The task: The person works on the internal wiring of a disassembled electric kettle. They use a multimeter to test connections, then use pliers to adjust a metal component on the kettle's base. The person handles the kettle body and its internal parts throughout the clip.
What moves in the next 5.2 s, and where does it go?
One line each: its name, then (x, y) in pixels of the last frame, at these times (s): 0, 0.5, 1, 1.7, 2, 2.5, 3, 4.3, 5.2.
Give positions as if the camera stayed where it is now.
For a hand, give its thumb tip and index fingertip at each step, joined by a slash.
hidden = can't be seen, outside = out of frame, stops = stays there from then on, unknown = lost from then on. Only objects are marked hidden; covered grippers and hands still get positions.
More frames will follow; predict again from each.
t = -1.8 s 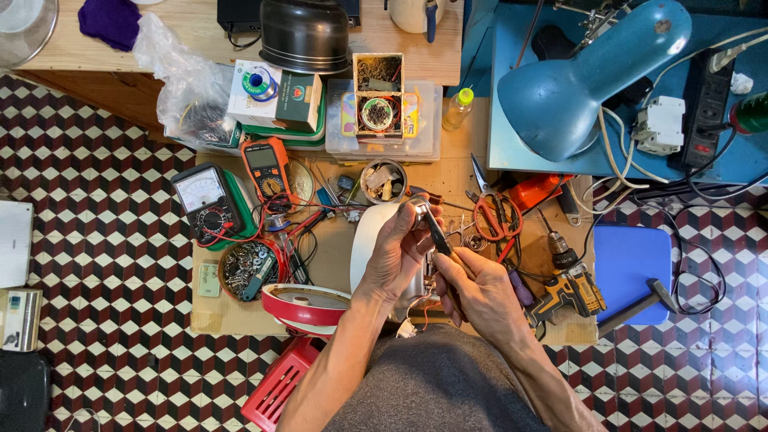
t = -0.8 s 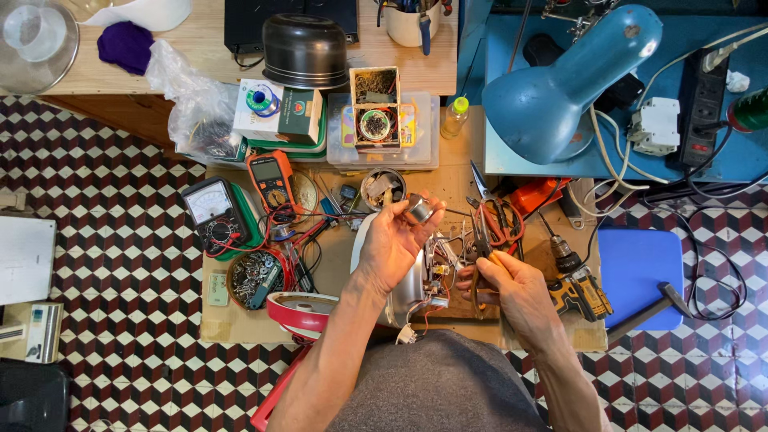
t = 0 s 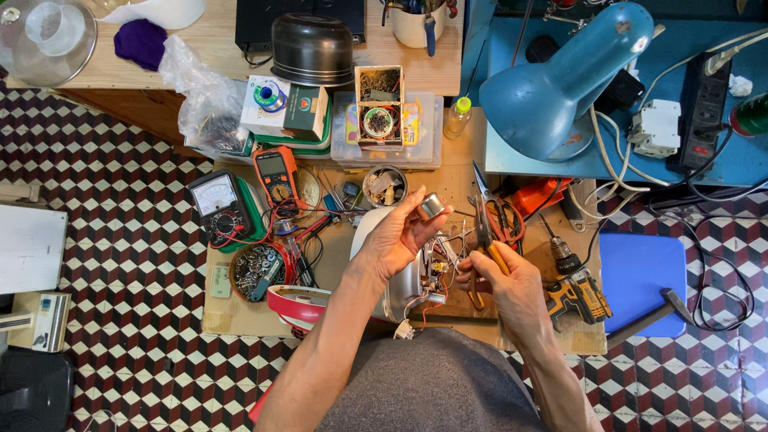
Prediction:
small silver metal cylinder (thermostat): (431, 206) (447, 224) (439, 215) (405, 218) (405, 222) (406, 222) (411, 216) (411, 220) (417, 228)
orange-handled long-nose pliers: (485, 235) (466, 213) (467, 214) (435, 249) (433, 249) (433, 246) (434, 243) (433, 249) (441, 254)
left hand: (420, 191)/(430, 198) (442, 203)/(449, 211) (423, 210)/(440, 203) (392, 212)/(401, 198) (394, 209)/(405, 203) (394, 209)/(406, 200) (395, 204)/(413, 199) (395, 209)/(414, 202) (407, 220)/(416, 209)
right hand: (478, 252)/(468, 251) (446, 235)/(459, 205) (452, 228)/(453, 219) (443, 269)/(437, 259) (441, 266)/(436, 255) (438, 265)/(434, 246) (438, 265)/(444, 253) (432, 269)/(429, 266) (443, 273)/(446, 260)

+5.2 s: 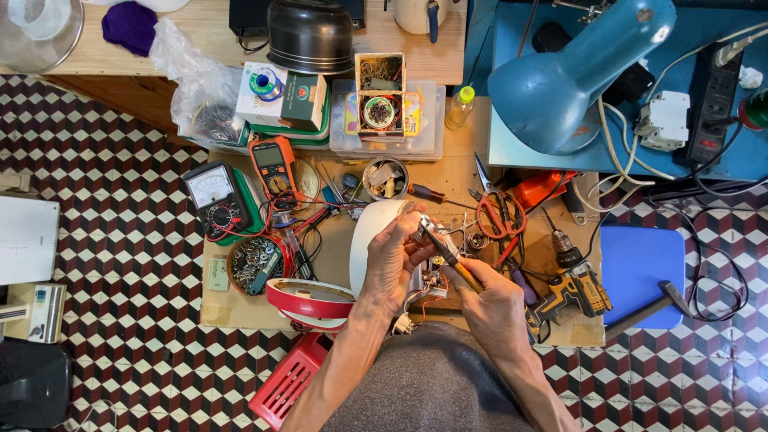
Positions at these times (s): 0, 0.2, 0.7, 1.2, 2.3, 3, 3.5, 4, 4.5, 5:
small silver metal cylinder (thermostat): (422, 227) (425, 224) (420, 204) (426, 203) (444, 207) (302, 243) (300, 250) (351, 241) (349, 242) (341, 240)
orange-handled long-nose pliers: (448, 254) (450, 253) (478, 240) (488, 241) (503, 246) (498, 232) (481, 242) stops
left hand: (413, 219)/(422, 207) (415, 216)/(424, 206) (398, 190)/(435, 198) (403, 191)/(440, 196) (422, 198)/(450, 191) (284, 245)/(292, 232) (294, 248)/(300, 234) (352, 242)/(358, 235) (347, 257)/(356, 232) (337, 258)/(346, 227)
right hand: (450, 273)/(453, 261) (451, 274)/(450, 264) (477, 259)/(468, 266) (486, 256)/(474, 260) (500, 257)/(491, 265) (492, 247)/(505, 230) (423, 254)/(428, 242) (403, 256)/(426, 247) stops

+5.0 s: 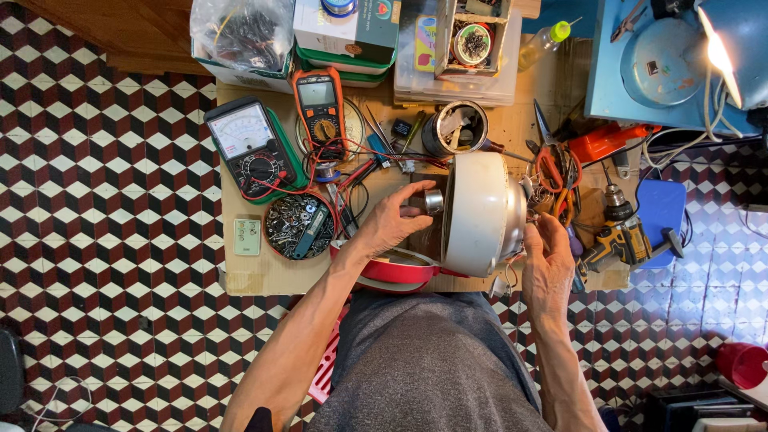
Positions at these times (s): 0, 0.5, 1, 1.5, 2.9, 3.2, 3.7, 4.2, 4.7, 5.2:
small silver metal cylinder (thermostat): (432, 202) (434, 210) (446, 210) (447, 213) (444, 222) (426, 217) hidden hidden hidden hidden
white kettle body with hinged red lid: (482, 215) (495, 213) (495, 213) (495, 213) (495, 213) (495, 213) (475, 220) (471, 221) (469, 218) (461, 215)
left hand: (432, 224)/(433, 185) (426, 232)/(427, 191) (436, 242)/(436, 185) (439, 244)/(439, 190) (438, 253)/(440, 202) (425, 239)/(417, 206) (458, 220)/(461, 218) (464, 228)/(461, 227) (455, 224)/(451, 222) (446, 227)/(440, 224)
right hand: (531, 228)/(541, 216) (453, 243)/(471, 202) (442, 233)/(453, 197) (445, 236)/(454, 200) (449, 242)/(449, 213) (469, 241)/(468, 218) (551, 239)/(543, 229) (564, 248)/(551, 233) (565, 245)/(559, 233) (570, 240)/(562, 233)

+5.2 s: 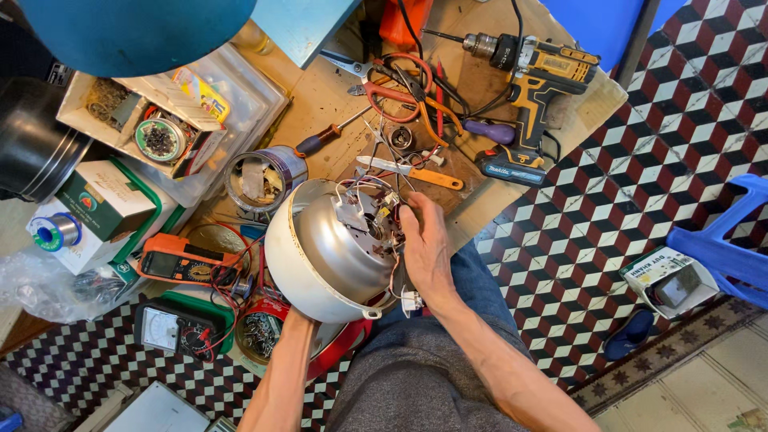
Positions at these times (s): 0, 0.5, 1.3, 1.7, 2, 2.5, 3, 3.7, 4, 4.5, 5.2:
small silver metal cylinder (thermostat): hidden hidden (272, 330) (273, 349) (274, 329) (265, 311) (247, 315) (226, 319) (206, 321) (210, 334) (232, 318)
white kettle body with hinged red lid: (334, 250) (326, 255) (369, 272) stops
left hand: (346, 257)/(350, 248) (344, 260)/(347, 249) (280, 362)/(246, 321) (302, 390)/(240, 342) (299, 356)/(240, 323) (284, 334)/(234, 312) (263, 362)/(209, 330) (262, 353)/(209, 328) (219, 367)/(202, 310) (231, 382)/(187, 324) (246, 367)/(197, 322)
right hand: (408, 211)/(413, 196) (389, 216)/(399, 199) (330, 320)/(315, 298) (284, 342)/(275, 308) (275, 316)/(265, 294) (275, 301)/(261, 275) (269, 310)/(255, 268) (240, 329)/(227, 287) (241, 329)/(215, 284) (246, 348)/(203, 292) (272, 324)/(226, 264)

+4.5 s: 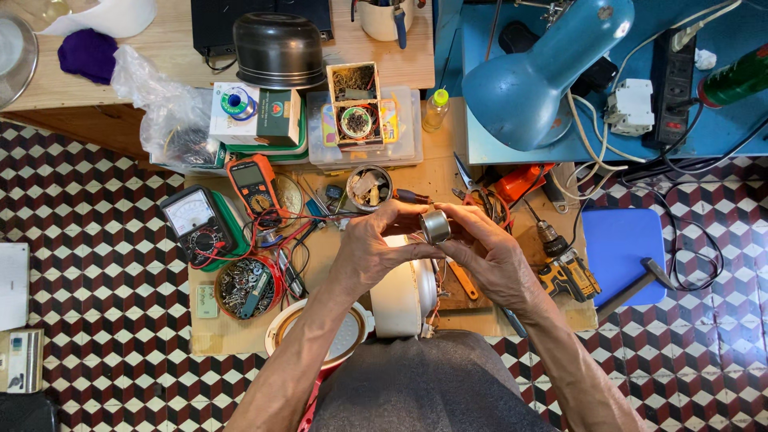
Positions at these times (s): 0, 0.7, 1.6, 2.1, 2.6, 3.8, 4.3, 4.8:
small silver metal cylinder (thermostat): (434, 226) (434, 229) (407, 244) (317, 248) hidden hidden hidden hidden
white kettle body with hinged red lid: (401, 289) (401, 289) (401, 289) (399, 282) (399, 283) (363, 262) stops
left hand: (437, 254)/(428, 212) (437, 256)/(425, 216) (404, 265)/(392, 217) (324, 261)/(314, 238) (374, 282)/(380, 265) (359, 254)/(366, 236) (374, 251)/(380, 229) (377, 251)/(384, 227)
right hand: (443, 247)/(439, 205) (443, 250)/(442, 203) (418, 249)/(415, 231) (368, 272)/(387, 243) (357, 267)/(382, 247) (397, 249)/(408, 230) (400, 249)/(413, 227) (394, 247)/(405, 226)

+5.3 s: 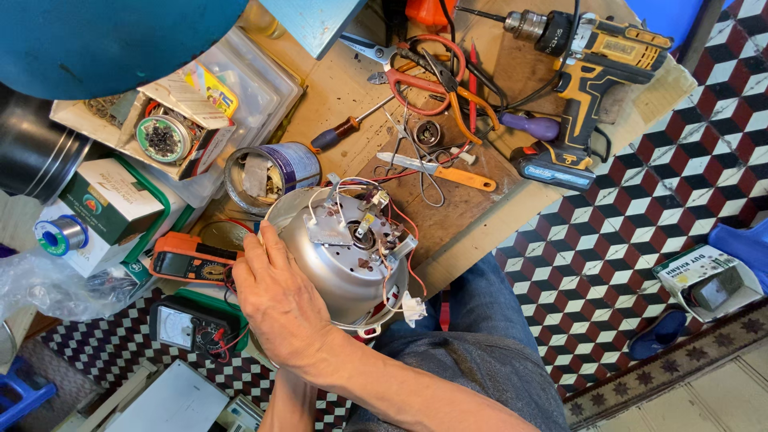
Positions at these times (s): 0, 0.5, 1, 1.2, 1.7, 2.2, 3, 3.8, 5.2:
white kettle body with hinged red lid: (335, 256) (335, 262) (332, 275) (326, 279) (301, 321) (307, 336) (304, 379) (323, 313) (358, 262)
left hand: (295, 274)/(281, 239) (293, 277)/(278, 238) (292, 279)/(274, 236) (291, 281)/(270, 237) (264, 343)/(269, 324) (279, 380)/(292, 349) (324, 386)/(302, 349) (334, 370)/(316, 357) (322, 312)/(325, 282)
right hand: (254, 294)/(244, 261) (258, 300)/(246, 273) (265, 301)/(245, 274) (269, 303)/(244, 277) (277, 287)/(262, 275) (277, 323)/(274, 306) (312, 362)/(304, 342) outside/(285, 397) (502, 260)/(489, 226)

